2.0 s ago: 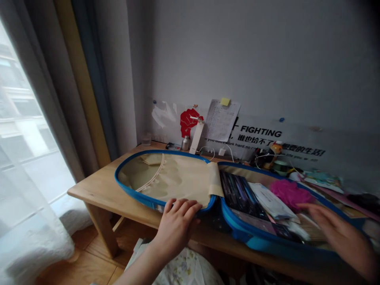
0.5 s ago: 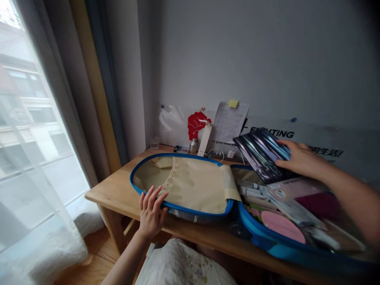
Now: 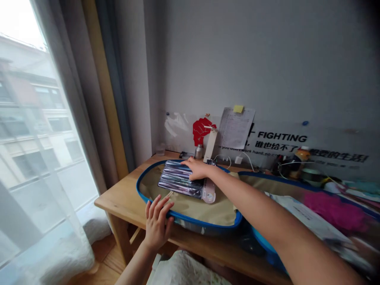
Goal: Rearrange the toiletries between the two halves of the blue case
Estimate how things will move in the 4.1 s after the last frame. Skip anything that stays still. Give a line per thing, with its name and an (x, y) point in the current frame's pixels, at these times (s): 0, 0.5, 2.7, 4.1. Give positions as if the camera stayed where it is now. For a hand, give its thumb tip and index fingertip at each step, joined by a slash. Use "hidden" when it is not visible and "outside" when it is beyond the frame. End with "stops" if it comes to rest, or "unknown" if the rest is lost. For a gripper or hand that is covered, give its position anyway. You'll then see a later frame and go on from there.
flat white packet: (306, 218) (306, 218) (295, 211) (161, 191)
right hand: (191, 178)/(180, 163) (181, 176)/(176, 169) (295, 221)/(288, 202) (170, 200)/(164, 187)

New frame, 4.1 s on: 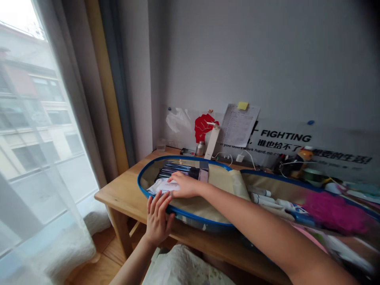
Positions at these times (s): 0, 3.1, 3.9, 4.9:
magenta bath pouf: (334, 212) (231, 154) (153, 173) (157, 173)
right hand: (171, 196)/(166, 183) (229, 154)/(236, 139) (155, 173)/(157, 172) (300, 199)/(310, 203)

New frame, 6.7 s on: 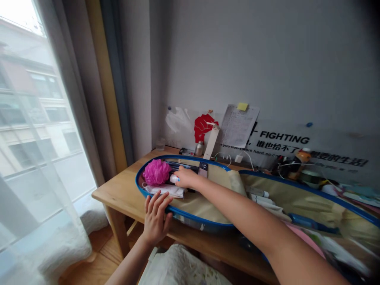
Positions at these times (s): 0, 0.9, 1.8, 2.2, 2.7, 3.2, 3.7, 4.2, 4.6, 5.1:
toothpaste tube: (179, 180) (182, 188) (176, 186) (181, 187) stops
translucent blue toiletry tube: (306, 222) (306, 222) (306, 222) (306, 222) (306, 222) (301, 219) (300, 218) (277, 176) (196, 176) (175, 175)
right hand: (174, 184)/(175, 178) (174, 186)/(173, 179) (177, 187)/(175, 179) (236, 166)/(231, 165) (297, 202)/(287, 203) (291, 220)/(291, 217) (292, 222)/(294, 218) (273, 182)/(268, 175) (198, 181)/(193, 172) (172, 178)/(171, 173)

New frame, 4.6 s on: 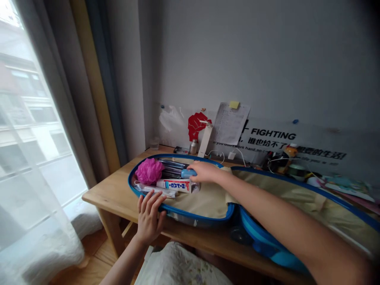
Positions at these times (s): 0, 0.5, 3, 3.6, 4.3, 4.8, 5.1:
translucent blue toiletry tube: (189, 173) (168, 173) (174, 175) stops
pink and green sachet: hidden hidden (263, 170) (198, 180) (196, 170) stops
right hand: (191, 178)/(186, 169) (166, 177)/(165, 171) (273, 158)/(275, 163) (209, 172)/(207, 169) (194, 160)/(196, 158) (199, 159)/(200, 157) (253, 192)/(249, 188)

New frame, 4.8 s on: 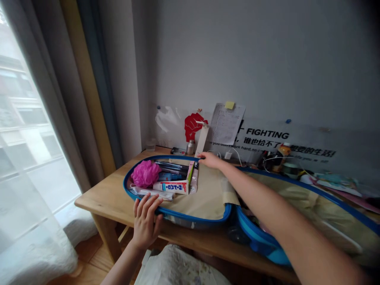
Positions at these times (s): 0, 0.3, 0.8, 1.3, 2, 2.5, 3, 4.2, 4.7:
flat pink oval case: (275, 229) (275, 229) (284, 231) (199, 185) (190, 194) (185, 199) stops
pink and green sachet: hidden hidden hidden hidden hidden hidden (272, 218) (213, 163) (194, 177)
right hand: (196, 160)/(197, 158) (249, 191)/(245, 187) (281, 221)/(282, 219) (208, 182)/(206, 182) unknown

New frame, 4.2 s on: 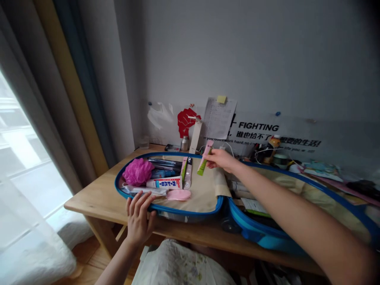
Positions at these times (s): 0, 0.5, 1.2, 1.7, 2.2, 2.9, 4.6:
pink and green sachet: (205, 158) (187, 172) (184, 174) (184, 175) stops
right hand: (200, 156)/(202, 158) (183, 167)/(185, 168) (183, 162)/(184, 157) (181, 163)/(184, 157) (182, 166)/(184, 160) (181, 179)/(184, 174) (244, 153)/(239, 154)

